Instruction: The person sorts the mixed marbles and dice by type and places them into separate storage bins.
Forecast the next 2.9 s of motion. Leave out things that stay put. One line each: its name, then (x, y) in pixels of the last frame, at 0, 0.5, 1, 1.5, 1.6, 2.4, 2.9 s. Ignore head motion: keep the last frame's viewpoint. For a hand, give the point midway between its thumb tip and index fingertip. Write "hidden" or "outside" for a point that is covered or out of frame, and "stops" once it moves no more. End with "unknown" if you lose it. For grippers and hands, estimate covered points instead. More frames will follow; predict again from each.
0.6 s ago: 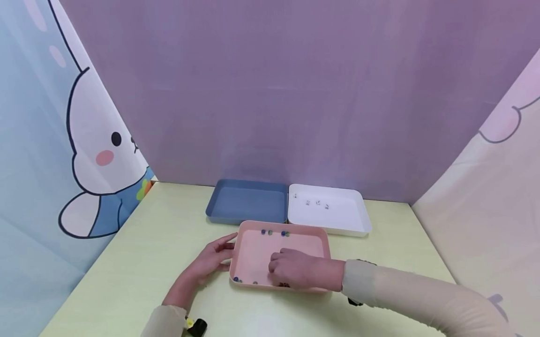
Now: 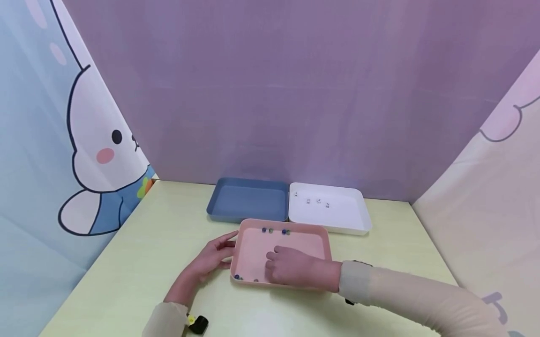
white die: hidden (274, 264) (285, 231) (305, 208) (308, 205) (333, 197) (340, 197)
right hand: (276, 277) (275, 264) (283, 233) (303, 210) (307, 207) (333, 195) (340, 195)

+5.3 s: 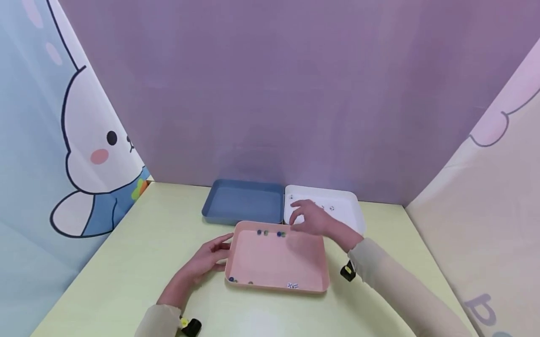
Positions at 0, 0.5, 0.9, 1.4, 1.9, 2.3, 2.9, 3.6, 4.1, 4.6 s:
white die: (289, 286) (289, 286) hidden hidden hidden hidden hidden (296, 233) (315, 205) (326, 198)
right hand: (290, 227) (285, 269) (281, 284) (285, 282) (284, 283) (282, 280) (278, 280) (296, 235) (314, 208) (327, 197)

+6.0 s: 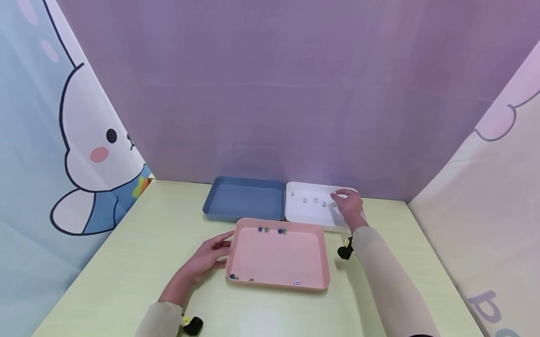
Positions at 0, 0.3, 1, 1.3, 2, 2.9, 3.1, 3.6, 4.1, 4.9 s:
right hand: (333, 194) (331, 194) (333, 195) (332, 195) (312, 201) (285, 262) (291, 275) (289, 281) (283, 282) (277, 278)

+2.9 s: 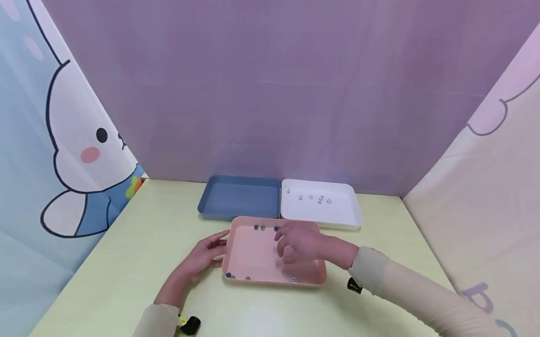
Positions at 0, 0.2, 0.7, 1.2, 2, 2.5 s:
white die: (294, 279) (294, 279) hidden hidden hidden (278, 259)
right hand: (281, 260) (287, 273) (286, 278) (279, 280) (274, 276) (276, 261)

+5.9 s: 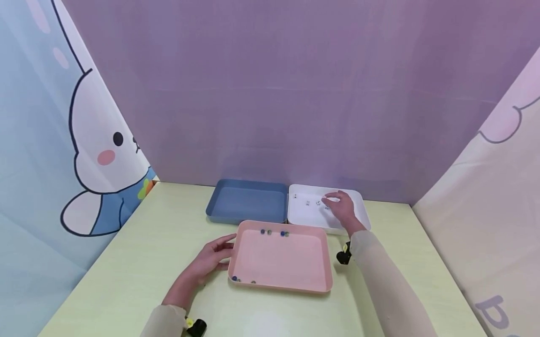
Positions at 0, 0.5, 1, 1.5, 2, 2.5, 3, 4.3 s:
right hand: (323, 198) (324, 200) (325, 200) (324, 197) (326, 207) (325, 237) (329, 249) (325, 256)

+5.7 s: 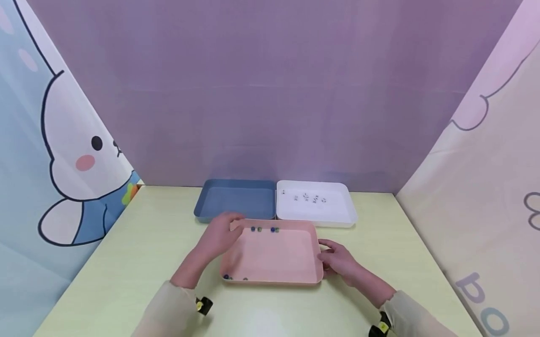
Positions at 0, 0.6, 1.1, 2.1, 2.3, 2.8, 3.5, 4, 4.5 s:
greenish glass marble: (277, 229) (277, 229) hidden hidden hidden hidden (267, 201) stops
left hand: (243, 223) (272, 218) (276, 229) (269, 227) (268, 226) (279, 230) (267, 202) stops

